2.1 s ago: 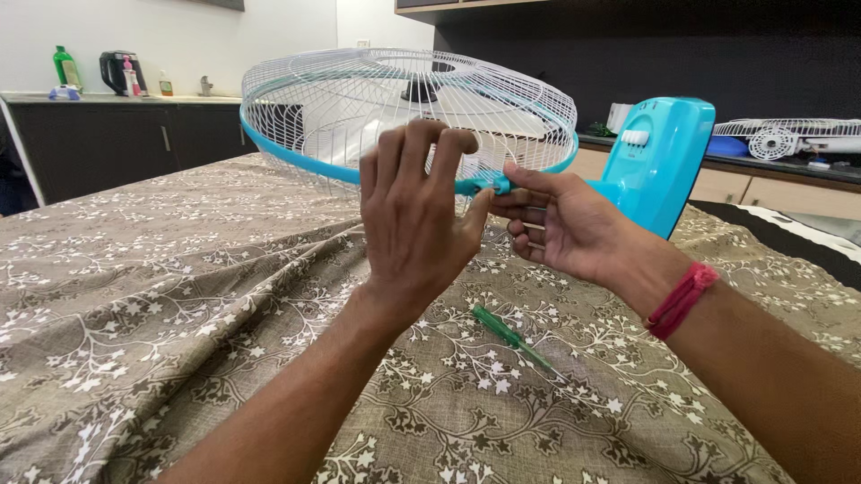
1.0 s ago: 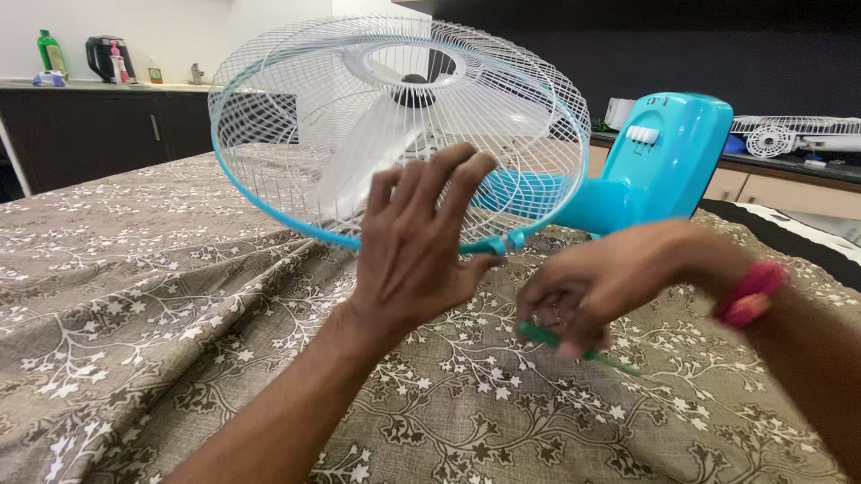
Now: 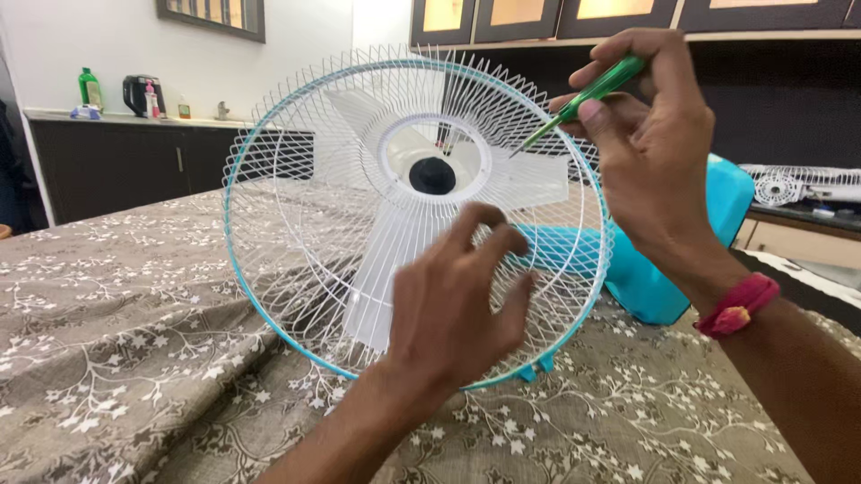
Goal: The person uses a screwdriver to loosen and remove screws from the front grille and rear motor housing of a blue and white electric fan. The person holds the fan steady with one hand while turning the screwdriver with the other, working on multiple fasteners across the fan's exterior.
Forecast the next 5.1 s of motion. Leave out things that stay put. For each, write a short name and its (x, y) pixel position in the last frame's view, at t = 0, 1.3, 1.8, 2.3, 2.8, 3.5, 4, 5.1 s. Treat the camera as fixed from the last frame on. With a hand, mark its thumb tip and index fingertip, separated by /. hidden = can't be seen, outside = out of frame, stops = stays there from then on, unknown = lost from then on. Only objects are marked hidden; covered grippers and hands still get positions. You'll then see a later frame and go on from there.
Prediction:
green-handled screwdriver: (581, 102) (504, 140) (499, 130) (501, 130) (495, 131) (480, 138) (505, 99) (478, 96)
left hand: (529, 285)/(516, 260) (496, 244)/(463, 192) (494, 186)/(463, 212) (484, 178)/(457, 215) (487, 177)/(461, 208) (481, 181)/(478, 147) (480, 176)/(464, 148) (482, 183)/(464, 157)
right hand: (589, 99)/(600, 58) (494, 149)/(493, 97) (486, 114)/(500, 84) (495, 111)/(500, 80) (494, 118)/(499, 70) (482, 115)/(481, 76) (518, 72)/(533, 61) (464, 72)/(474, 41)

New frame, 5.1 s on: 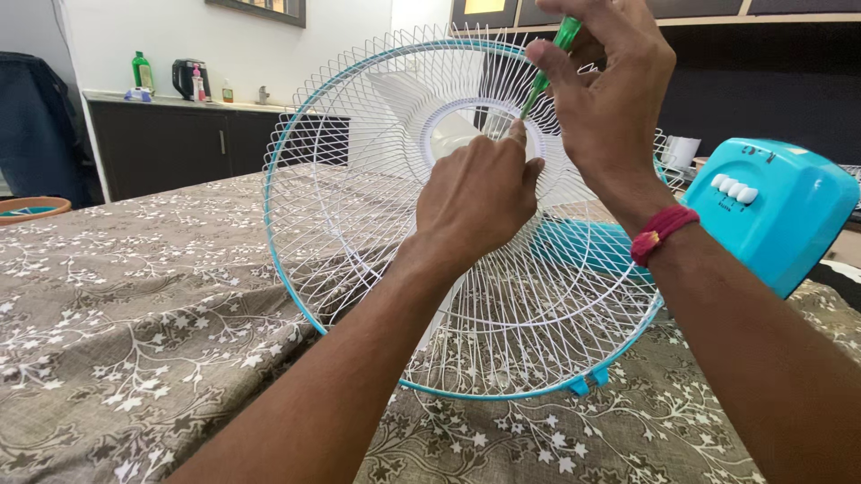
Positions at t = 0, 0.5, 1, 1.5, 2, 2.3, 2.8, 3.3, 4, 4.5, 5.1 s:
green-handled screwdriver: (549, 67) (549, 67) (553, 69) (547, 57) (498, 52) (487, 51) (485, 63) (479, 65) (484, 66) (474, 60) (432, 69)
left hand: (534, 169)/(514, 140) (530, 166)/(509, 135) (526, 166)/(507, 136) (529, 161)/(511, 130) (522, 170)/(465, 142) (510, 172)/(458, 138) (510, 170)/(451, 134) (475, 182)/(408, 125) (460, 173)/(403, 125) (441, 174)/(402, 127) (440, 171)/(399, 125)
right hand: (526, 42)/(542, 5) (536, 46)/(551, 19) (540, 41)/(552, 13) (526, 39)/(550, 34) (496, 21)/(502, 14) (487, 26)/(490, 20) (483, 33)/(484, 28) (466, 38)/(479, 32) (480, 43)/(484, 33) (476, 22)/(490, 17) (430, 32)/(436, 26)

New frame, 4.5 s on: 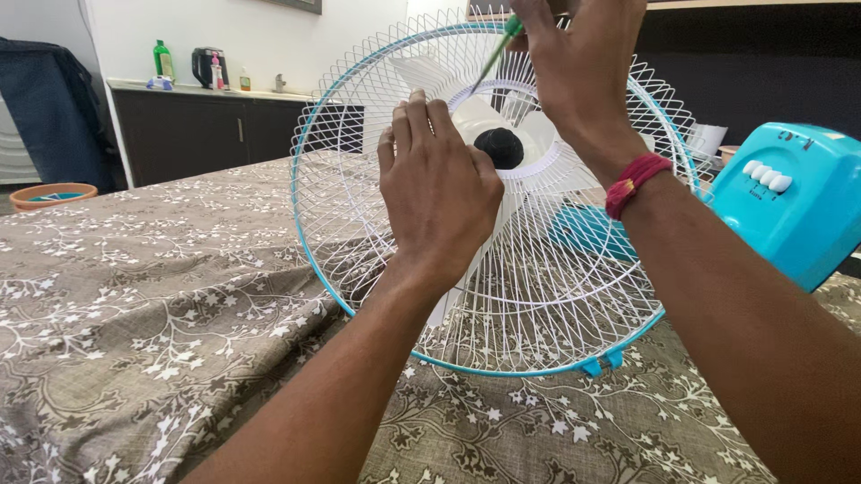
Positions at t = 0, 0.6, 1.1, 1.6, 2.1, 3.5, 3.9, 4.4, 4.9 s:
green-handled screwdriver: (506, 38) (463, 47) (448, 57) (461, 63) (462, 55) (475, 78) (455, 99) (468, 99) (462, 103)
left hand: (469, 155)/(430, 108) (468, 152)/(427, 105) (466, 151)/(425, 107) (451, 152)/(426, 110) (448, 148)/(412, 105) (444, 154)/(419, 105) stops
right hand: outside (462, 8)/(468, 2) (443, 42)/(436, 29) (435, 48)/(442, 11) (434, 64)/(456, 24) (460, 48)/(469, 36) (451, 94)/(432, 52) (435, 106)/(438, 51) (451, 63)/(448, 50)

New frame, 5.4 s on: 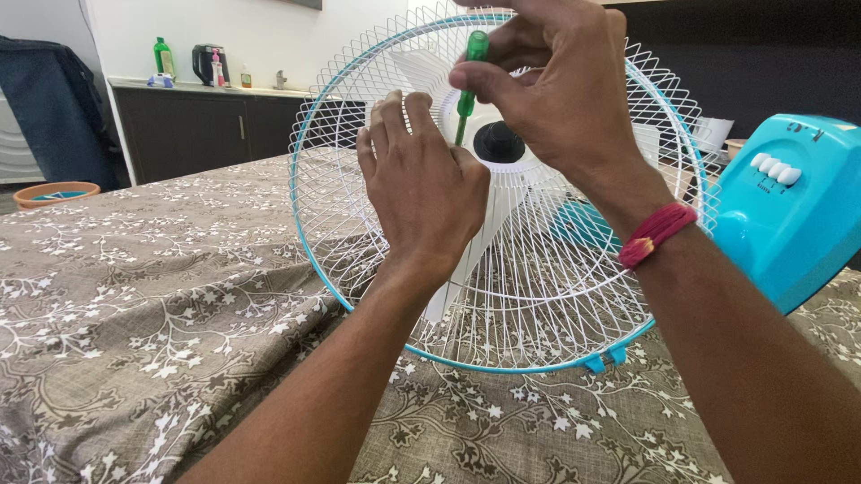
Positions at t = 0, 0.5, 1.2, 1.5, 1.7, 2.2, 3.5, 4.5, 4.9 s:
left hand: (448, 156)/(420, 103) (455, 152)/(431, 111) (465, 139)/(452, 135) (480, 144)/(457, 138) (471, 144)/(459, 142) stops
right hand: (453, 67)/(458, 1) (448, 73)/(468, 48) (455, 84)/(450, 45) (445, 81)/(484, 54) (431, 92)/(482, 59) (455, 85)/(481, 47) (471, 100)/(451, 62) (473, 96)/(471, 48) (471, 83)/(484, 39)

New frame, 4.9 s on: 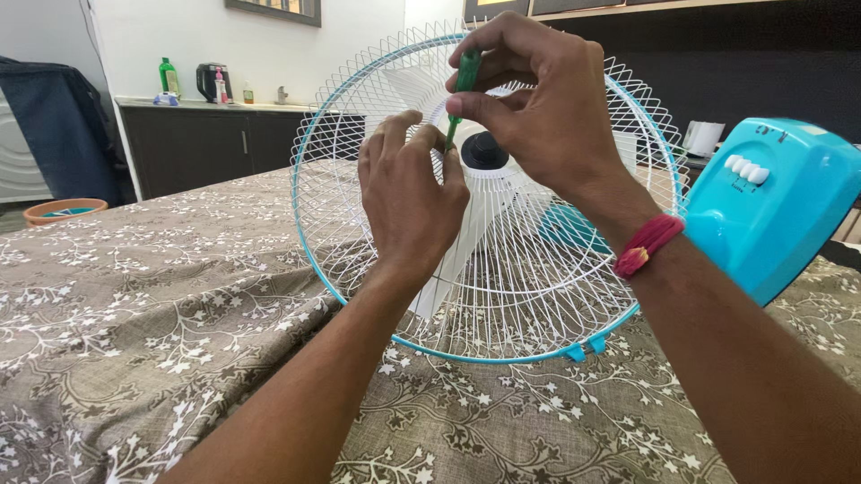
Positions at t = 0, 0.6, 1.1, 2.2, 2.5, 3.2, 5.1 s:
green-handled screwdriver: (460, 100) (451, 113) (460, 112) (469, 113) (465, 110) (455, 112) (578, 59)
left hand: (451, 155)/(442, 151) (447, 155)/(439, 136) (452, 155)/(444, 147) (458, 173)/(436, 142) (457, 178)/(406, 151) (450, 183)/(397, 147) (438, 245)/(400, 183)
right hand: (451, 99)/(459, 61) (439, 117)/(440, 89) (444, 116)/(443, 85) (448, 103)/(467, 76) (477, 98)/(454, 51) (456, 119)/(437, 68) (616, 10)/(596, 18)

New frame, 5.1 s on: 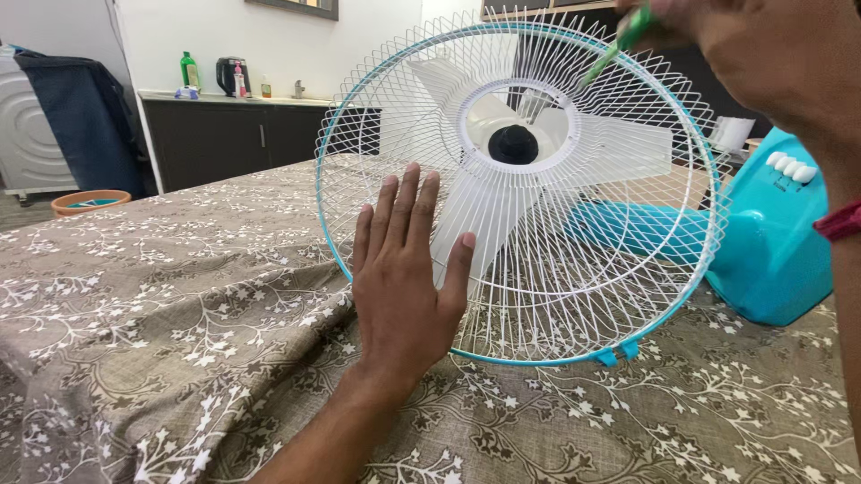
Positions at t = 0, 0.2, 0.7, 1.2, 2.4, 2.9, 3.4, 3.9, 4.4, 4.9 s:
blue and white electric fan: (552, 194) (551, 194) (550, 193) (549, 192) (548, 192) (547, 193) (548, 189) (553, 192) (571, 182) (567, 162)
green-handled screwdriver: (616, 48) (634, 65) (600, 85) (602, 96) (621, 62) (620, 54) outside (738, 139) (788, 264) (663, 276)
left hand: (464, 240)/(427, 176) (465, 240)/(425, 177) (465, 239)/(425, 176) (465, 239)/(425, 175) (465, 239)/(425, 176) (464, 239)/(422, 176) (498, 266)/(427, 178) (538, 376)/(534, 233) (542, 323)/(488, 232) (436, 229)/(419, 273)
right hand: outside/(638, 5) (653, 27)/(646, 28) (591, 85)/(600, 50) (572, 73)/(595, 90) (623, 32)/(628, 42) (608, 27)/(617, 37) outside (814, 80)/(799, 88) (737, 186)/(718, 243) (636, 176)/(592, 234)

